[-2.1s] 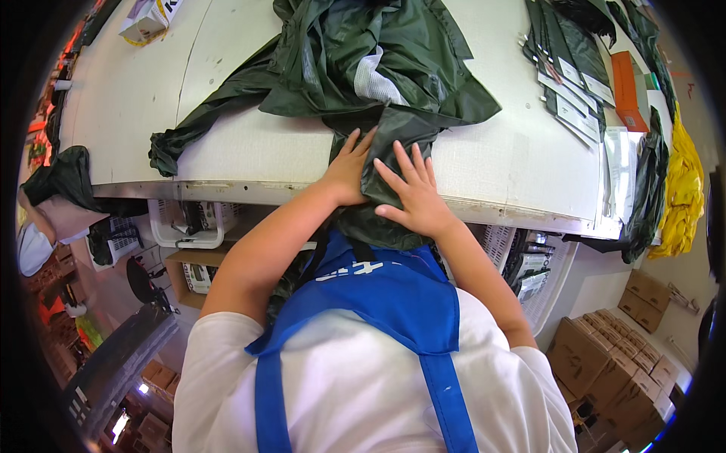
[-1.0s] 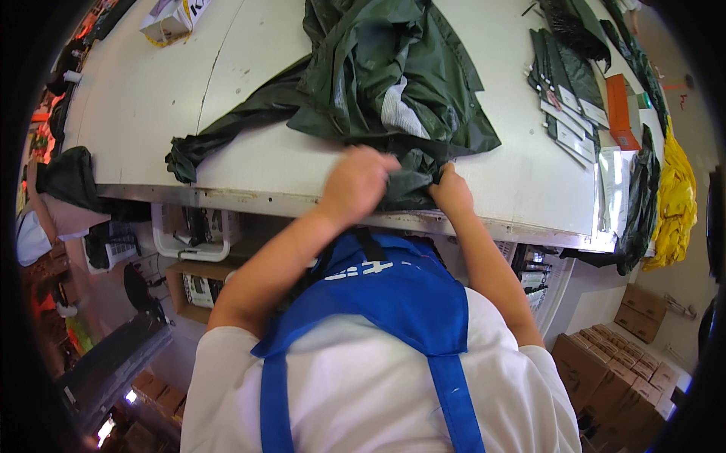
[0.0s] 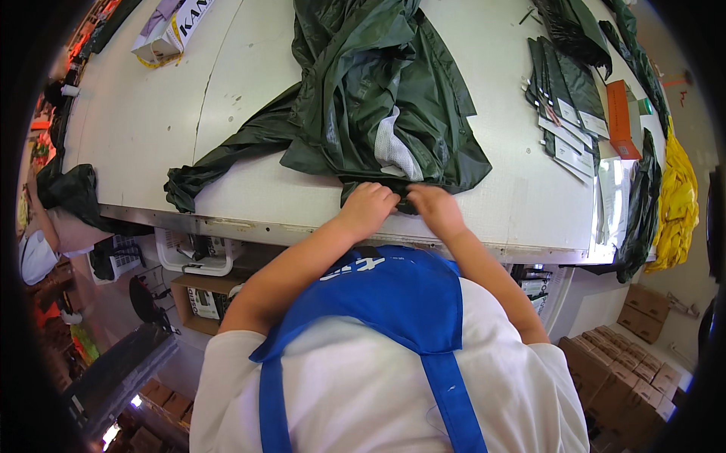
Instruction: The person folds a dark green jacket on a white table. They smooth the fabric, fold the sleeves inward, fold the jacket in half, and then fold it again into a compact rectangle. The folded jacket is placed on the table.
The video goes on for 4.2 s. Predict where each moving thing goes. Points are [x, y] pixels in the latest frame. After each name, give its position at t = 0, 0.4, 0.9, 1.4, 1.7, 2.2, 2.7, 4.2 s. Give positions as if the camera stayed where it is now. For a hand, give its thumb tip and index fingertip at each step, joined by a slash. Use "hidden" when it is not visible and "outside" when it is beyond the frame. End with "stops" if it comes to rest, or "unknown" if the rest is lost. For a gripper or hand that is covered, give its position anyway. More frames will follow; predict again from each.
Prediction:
dark green jacket: [374, 102] [376, 100] [380, 98] [378, 85] [378, 82] [372, 87] [369, 102] [369, 104]
left hand: [395, 209]/[398, 197] [392, 198]/[396, 192] [391, 193]/[401, 175] [373, 165]/[385, 151] [372, 163]/[383, 149] [364, 174]/[376, 157] [410, 190]/[414, 180] [425, 213]/[420, 212]
right hand: [410, 200]/[413, 190] [428, 166]/[435, 164] [423, 192]/[426, 179] [433, 163]/[438, 158] [440, 178]/[441, 158] [438, 179]/[436, 165] [423, 190]/[425, 180] [436, 214]/[440, 205]

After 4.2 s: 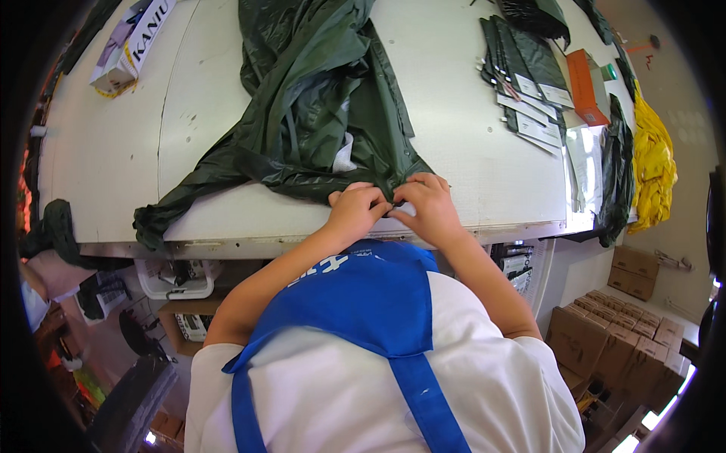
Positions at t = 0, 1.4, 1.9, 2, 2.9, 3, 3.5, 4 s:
dark green jacket: [318, 108] [333, 111] [325, 107] [326, 112] [315, 117] [316, 117] [346, 113] [275, 110]
small thread snips: [495, 79] [504, 84] [310, 138] [310, 151] [336, 158] [338, 159] [527, 149] [187, 196]
left hand: [389, 208]/[384, 208] [300, 195]/[276, 163] [290, 166]/[289, 158] [282, 166]/[287, 162] [281, 142]/[301, 145] [282, 142]/[302, 145] [171, 204]/[131, 213] [232, 213]/[222, 210]
right hand: [399, 208]/[402, 199] [501, 92]/[507, 86] [324, 155]/[322, 145] [331, 164]/[330, 157] [394, 160]/[401, 160] [393, 164]/[400, 163] [533, 137]/[527, 138] [287, 152]/[275, 159]

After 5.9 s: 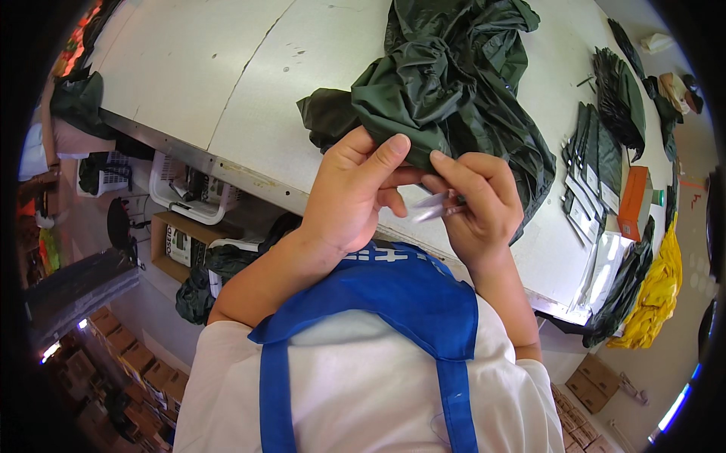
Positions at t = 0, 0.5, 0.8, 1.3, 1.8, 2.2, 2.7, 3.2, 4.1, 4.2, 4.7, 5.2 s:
dark green jacket: [454, 96] [452, 97] [453, 97] [455, 99] [454, 97] [455, 108] [456, 96] [458, 92] [477, 124] [472, 128] [467, 135] [439, 98]
small thread snips: [434, 207] [470, 189] [475, 168] [498, 163] [484, 180] [453, 173] [490, 124] [433, 140] [607, 194] [606, 204] [600, 206] [551, 200]
left hand: [398, 135]/[414, 133] [374, 121]/[397, 112] [371, 120]/[395, 115] [382, 126]/[406, 117] [400, 160]/[412, 137] [370, 175]/[387, 171] [409, 212]/[429, 195] [218, 125]/[188, 88] [386, 165]/[396, 129] [378, 165]/[388, 130] [376, 182]/[393, 150] [463, 219]/[478, 190]
right hand: [435, 185]/[441, 167] [452, 199]/[456, 165] [466, 179]/[487, 155] [473, 181]/[487, 154] [463, 159]/[461, 156] [446, 216]/[407, 156] [443, 127]/[459, 129] [404, 141]/[421, 120] [596, 179]/[597, 188] [596, 188]/[597, 198] [605, 191]/[601, 192] [491, 193]/[485, 150]

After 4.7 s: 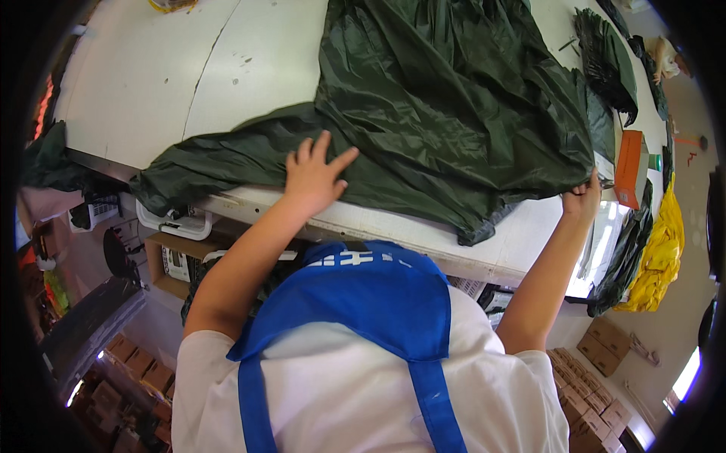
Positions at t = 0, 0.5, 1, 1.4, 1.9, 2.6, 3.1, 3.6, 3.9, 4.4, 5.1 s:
dark green jacket: [437, 119] [389, 90] [356, 117] [451, 49] [413, 155] [416, 157] [416, 160] [425, 160] [418, 166] [414, 166] [425, 158]
small thread snips: [593, 183] [524, 214] [491, 156] [546, 171] [598, 191] [491, 132] [517, 190] [527, 195] [504, 196] [499, 181] [477, 240]
left hand: [344, 183]/[357, 147] [433, 222]/[449, 185] [302, 86]/[309, 38] [156, 69]/[159, 60] [234, 136]/[212, 110] [356, 89]/[327, 72] [347, 128]/[347, 100] [403, 167]/[408, 140] [378, 156]/[379, 138] [358, 153]/[358, 144] [428, 210]/[446, 203]
right hand: [598, 166]/[593, 168] [448, 211]/[434, 163] [473, 155]/[474, 145] [674, 167]/[685, 160] [592, 194]/[592, 185] [471, 134]/[476, 140] [502, 190]/[503, 194] [513, 193]/[514, 188] [502, 201]/[508, 187] [470, 181]/[472, 175] [461, 215]/[465, 206]

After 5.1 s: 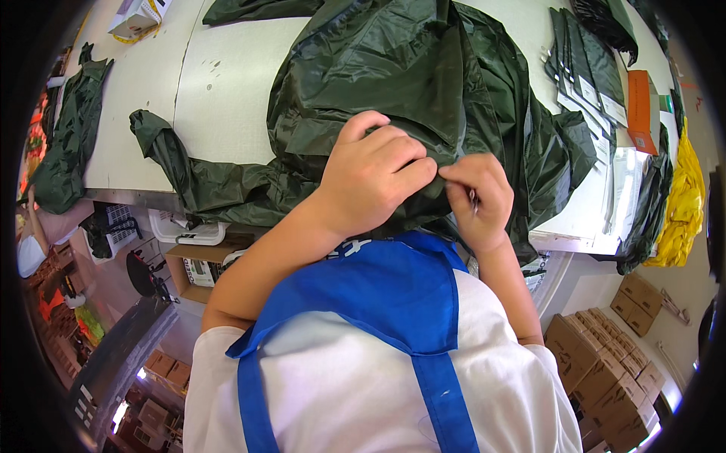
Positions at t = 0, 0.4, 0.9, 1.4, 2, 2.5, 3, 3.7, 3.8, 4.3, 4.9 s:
dark green jacket: [403, 119] [408, 106] [412, 109] [411, 108] [412, 110] [403, 115] [392, 122] [424, 139] [411, 129] [369, 148] [368, 128]
small thread snips: [473, 200] [488, 157] [497, 155] [475, 170] [465, 171] [470, 164] [477, 176] [405, 249] [405, 241] [440, 96] [523, 202]
left hand: [410, 173]/[426, 162] [394, 169]/[416, 163] [387, 164]/[406, 157] [398, 169]/[414, 168] [405, 174]/[415, 171] [408, 182]/[419, 174] [322, 146]/[344, 131] [408, 83]/[401, 67] [403, 80]/[407, 69] [316, 85]/[364, 86] [324, 130]/[294, 76]
right hand: [452, 175]/[451, 163] [469, 152]/[465, 140] [496, 160]/[495, 144] [474, 178]/[482, 168] [464, 179]/[473, 165] [462, 184]/[472, 159] [470, 176]/[469, 164] [416, 248]/[405, 237] [420, 233]/[402, 219] [423, 115]/[424, 81] [510, 153]/[512, 131]

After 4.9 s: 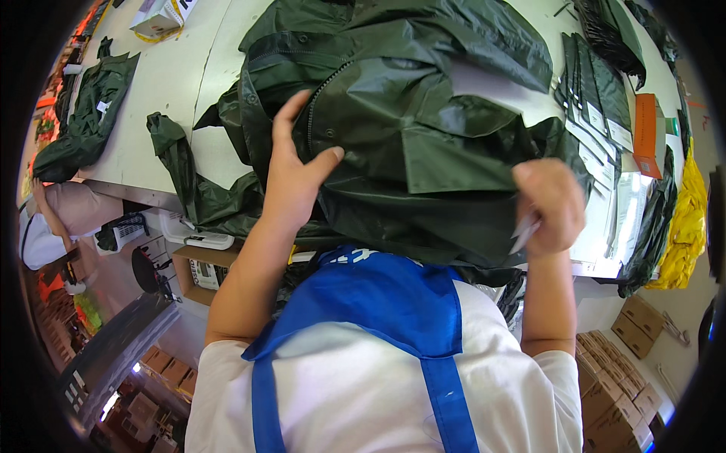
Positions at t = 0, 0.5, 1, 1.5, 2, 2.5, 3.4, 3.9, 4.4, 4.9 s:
dark green jacket: [386, 153] [394, 153] [399, 169] [398, 164] [401, 136] [384, 148] [360, 128] [365, 121] [387, 137] [355, 150]
small thread snips: [525, 232] [495, 203] [477, 279] [562, 144] [465, 266] [552, 157] [479, 257] [477, 224] [475, 204] [473, 189]
left hand: [345, 152]/[318, 97] [384, 209]/[387, 209] [355, 210]/[355, 210] [350, 181]/[342, 177] [482, 185]/[508, 134] [390, 241]/[399, 244] [421, 147]/[439, 142] [399, 175]/[439, 155] [376, 198]/[395, 143] [244, 141]/[235, 106]
right hand: [516, 186]/[519, 167] [486, 199]/[485, 172] [475, 255]/[483, 243] [564, 157]/[571, 164] [474, 255]/[467, 242] [520, 159]/[523, 144] [478, 225]/[489, 200] [524, 147]/[494, 148] [630, 125]/[623, 114] [482, 199]/[479, 180]

